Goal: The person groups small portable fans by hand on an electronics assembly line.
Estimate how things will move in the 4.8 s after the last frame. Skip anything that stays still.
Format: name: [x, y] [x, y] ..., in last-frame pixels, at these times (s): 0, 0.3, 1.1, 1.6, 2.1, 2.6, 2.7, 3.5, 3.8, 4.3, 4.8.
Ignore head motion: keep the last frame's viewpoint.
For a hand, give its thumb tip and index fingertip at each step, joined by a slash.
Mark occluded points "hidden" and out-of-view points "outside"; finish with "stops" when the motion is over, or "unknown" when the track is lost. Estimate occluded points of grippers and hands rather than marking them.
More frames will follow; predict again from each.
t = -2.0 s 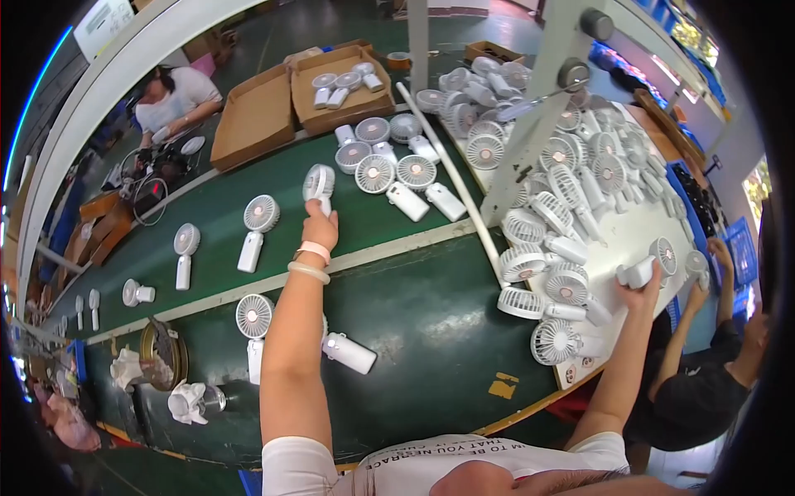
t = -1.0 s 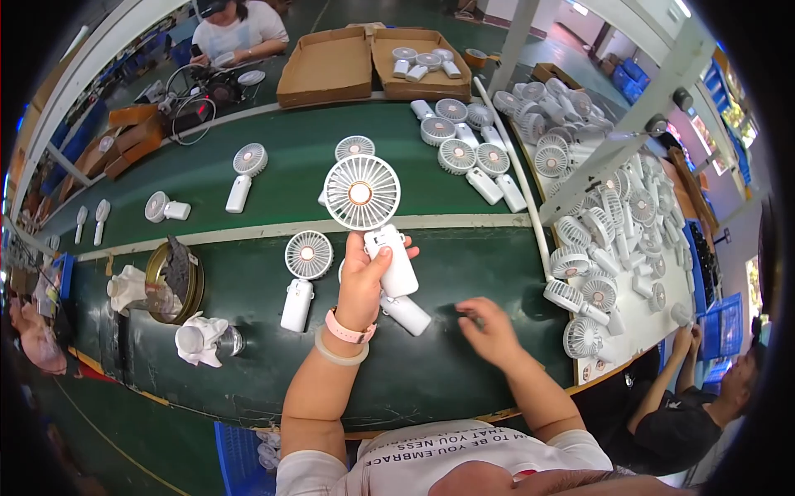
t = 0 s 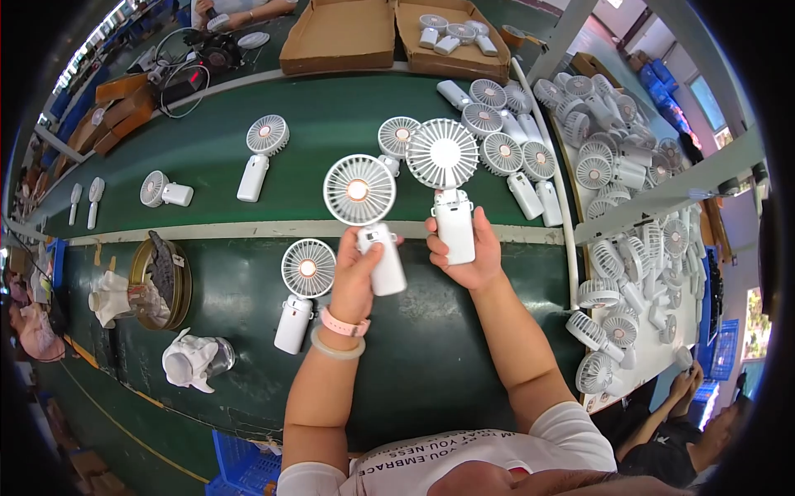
white handheld fan: [368, 221] [311, 214] [361, 240] [359, 241] [332, 233] [339, 238] [335, 238] [347, 253] [351, 253] [358, 256] [400, 207]
white handheld fan: [447, 186] [447, 190] [428, 211] [415, 216] [363, 224] [367, 229] [367, 228] [375, 233] [380, 233] [385, 235] [423, 213]
white handheld fan: [395, 146] [395, 146] [395, 146] [395, 146] [461, 152] [438, 199] [441, 199] [438, 206] [439, 208] [436, 208] [470, 222]
left hand: [377, 242]/[374, 222] [327, 232]/[325, 215] [349, 247]/[376, 240] [346, 246]/[374, 233] [324, 236]/[348, 230] [327, 237]/[371, 223] [325, 240]/[377, 227] [344, 269]/[385, 230] [352, 270]/[386, 225] [360, 271]/[384, 221] [418, 279]/[399, 226]
right hand: [481, 206]/[438, 196] [474, 210]/[431, 210] [427, 237]/[423, 219] [414, 245]/[410, 224] [452, 186]/[467, 173] [463, 242]/[430, 216] [467, 239]/[431, 219] [437, 235]/[435, 212] [436, 236]/[434, 215] [431, 238]/[429, 215] [452, 264]/[409, 232]

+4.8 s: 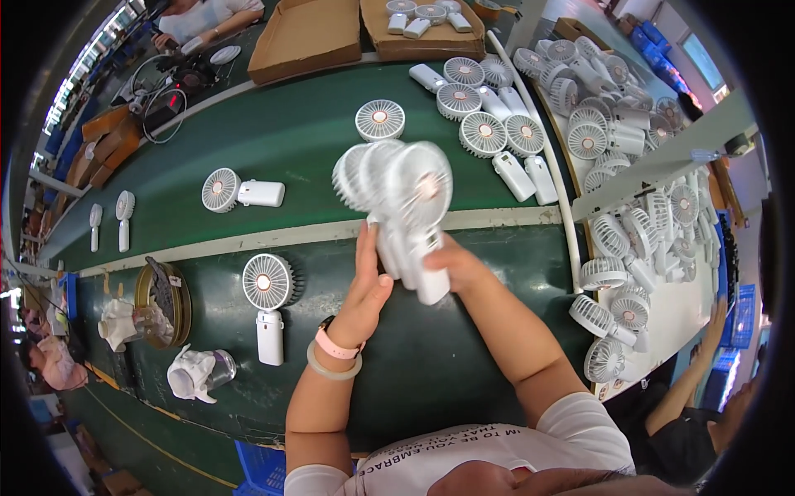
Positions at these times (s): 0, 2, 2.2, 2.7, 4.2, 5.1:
white handheld fan: [379, 128] [428, 265] [422, 266] [393, 258] [362, 251] [364, 260]
white handheld fan: [238, 191] [238, 191] [238, 191] [238, 191] [421, 240] [423, 244]
left hand: [394, 279]/[373, 224] [430, 279]/[428, 255] [422, 279]/[424, 255] [407, 272]/[412, 252] [383, 268]/[384, 244] [369, 271]/[386, 240]
right hand: [429, 259]/[387, 229] [688, 272]/[677, 269] [680, 279]/[673, 281] [605, 314]/[617, 293] [469, 240]/[428, 239] [433, 265]/[432, 239]

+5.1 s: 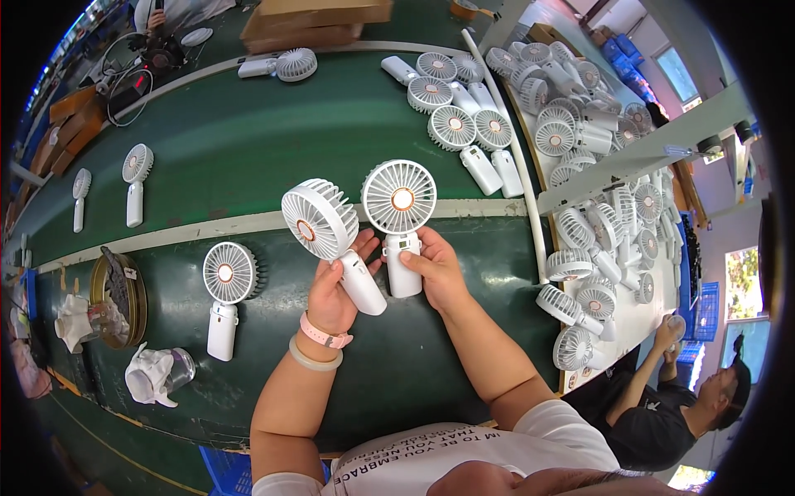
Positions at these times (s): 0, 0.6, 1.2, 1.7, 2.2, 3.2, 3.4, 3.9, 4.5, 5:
white handheld fan: [334, 244] [337, 247] [335, 249] [308, 240] [313, 243] [322, 257] [330, 268] [305, 253] [275, 264] [293, 270]
white handheld fan: [400, 224] [404, 224] [360, 228] [340, 229] [345, 235] [354, 236] [361, 243] [321, 228] [302, 249] [323, 262]
white handheld fan: [463, 148] [463, 148] [463, 148] [441, 164] [416, 211] [408, 216] [396, 223] [347, 221] [344, 226] [359, 233]
white handheld fan: [419, 87] [419, 87] [419, 87] [419, 87] [419, 87] [419, 87] [419, 87] [408, 85] [375, 177] [423, 231]
left hand: [335, 259]/[352, 228] [335, 261]/[357, 227] [329, 266]/[358, 253] [296, 242]/[339, 227] [296, 253]/[360, 235] [322, 278]/[361, 234] [330, 294]/[360, 234] [302, 272]/[340, 217] [330, 236]/[350, 236] [305, 248]/[369, 239]
right hand: [401, 254]/[399, 228] [405, 256]/[405, 228] [397, 248]/[396, 217] [473, 170]/[428, 169] [414, 240]/[406, 216] [405, 250]/[398, 220] [394, 258]/[388, 229] [394, 111]/[415, 86] [392, 198]/[371, 157] [418, 274]/[440, 232]

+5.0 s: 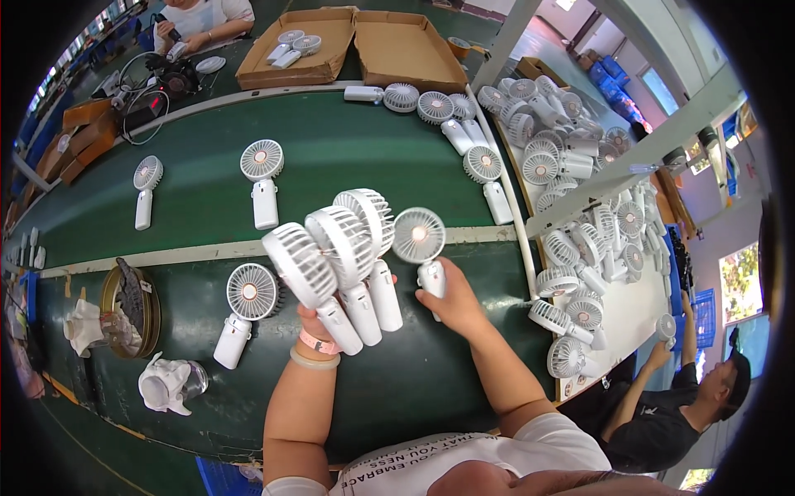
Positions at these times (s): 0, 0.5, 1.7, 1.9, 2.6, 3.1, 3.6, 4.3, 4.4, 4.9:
white handheld fan: [313, 286] [433, 295] hidden hidden hidden hidden hidden hidden hidden hidden
white handheld fan: [348, 273] [466, 299] hidden hidden hidden hidden hidden hidden hidden hidden
white handheld fan: [371, 254] [504, 307] hidden hidden hidden hidden hidden hidden hidden hidden
white handheld fan: [424, 255] hidden [432, 269] [432, 269] [430, 256] [422, 215] [426, 216] [430, 225] [431, 226] [420, 231]
white handheld fan: [263, 179] [263, 179] [357, 200] [349, 241] [356, 239] [352, 239] [359, 241] [356, 247] stops
left hand: [323, 267]/[380, 260] [434, 358]/[408, 297] [343, 240]/[365, 214] [380, 272]/[366, 231] [376, 260]/[366, 234] [368, 260]/[361, 239] [373, 265]/[363, 238] [357, 267]/[361, 242] [351, 263]/[363, 245] [340, 262]/[361, 241]
right hand: [420, 293]/[439, 256] [520, 333]/[444, 299] [641, 285]/[641, 284] [617, 284]/[633, 269] [431, 297]/[448, 262] [449, 238]/[418, 236] [453, 243]/[414, 228] [429, 250]/[414, 232] [417, 255]/[416, 231] [409, 262]/[406, 239]

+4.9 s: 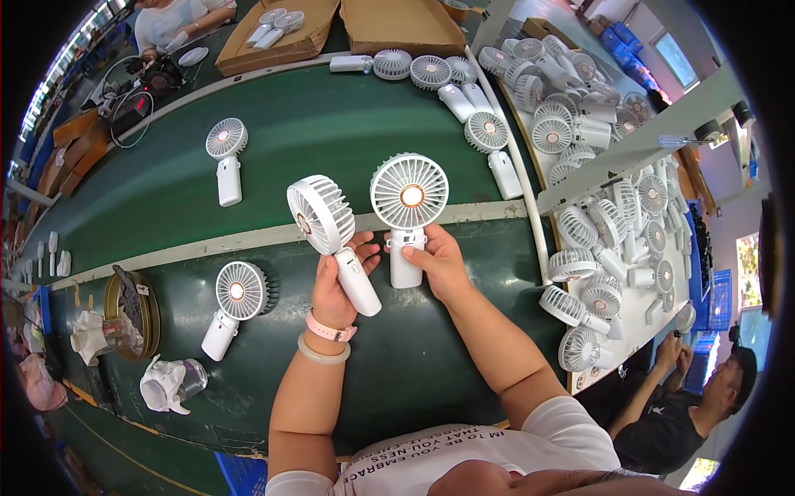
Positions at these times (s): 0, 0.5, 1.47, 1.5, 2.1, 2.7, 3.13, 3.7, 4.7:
white handheld fan: [407, 217] [407, 218] [361, 231] [367, 230] [361, 237] [354, 233] [355, 234] [340, 234] [661, 303]
white handheld fan: [334, 242] [337, 243] [337, 242] [342, 240] [329, 249] [327, 253] [328, 258] [316, 258] [639, 283]
white handheld fan: [493, 151] [493, 151] [493, 151] [493, 151] [477, 175] [421, 221] [418, 223] [463, 224] [670, 323]
left hand: [324, 253]/[349, 227] [329, 255]/[352, 227] [322, 252]/[358, 230] [326, 253]/[362, 228] [310, 260]/[368, 232] [324, 265]/[368, 235] [333, 276]/[365, 229] [317, 271]/[358, 219] [353, 239]/[334, 200]
right hand: [403, 248]/[400, 222] [403, 248]/[400, 225] [447, 188]/[462, 161] [459, 181]/[476, 157] [452, 207]/[467, 176] [415, 248]/[410, 225] [412, 254]/[410, 227] [439, 264]/[437, 226] [664, 342]/[650, 296]

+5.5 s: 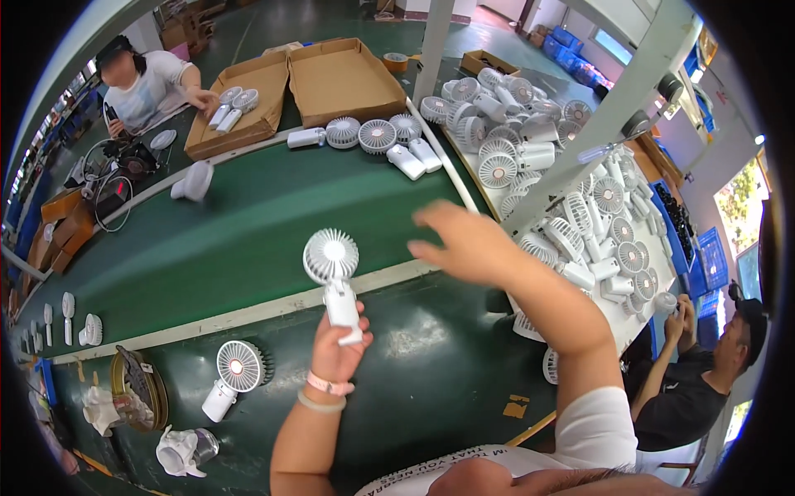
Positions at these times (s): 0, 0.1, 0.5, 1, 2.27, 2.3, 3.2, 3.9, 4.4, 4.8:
white handheld fan: [335, 280] [329, 285] [291, 282] [283, 307] [271, 350] [270, 349] [283, 340] [280, 347] [277, 353] [277, 353]
white handheld fan: [390, 146] [390, 146] [383, 163] [388, 295] [385, 272] [384, 270] [364, 300] stops
white handheld fan: [415, 140] [415, 140] [413, 149] [415, 260] [448, 315] stops
left hand: [346, 326]/[347, 296] [350, 328]/[350, 299] [330, 310]/[340, 291] [295, 310]/[329, 279] [333, 339]/[323, 317] [333, 339]/[322, 316] [339, 346]/[320, 317] [300, 349]/[320, 322] [297, 344]/[326, 324] [298, 340]/[323, 335]
right hand: [424, 249]/[431, 219] [402, 196]/[417, 170] [397, 201]/[417, 180] [425, 335]/[439, 303] [422, 283]/[383, 277] [423, 282]/[383, 276] [397, 314]/[373, 303] [372, 328]/[373, 296] stops

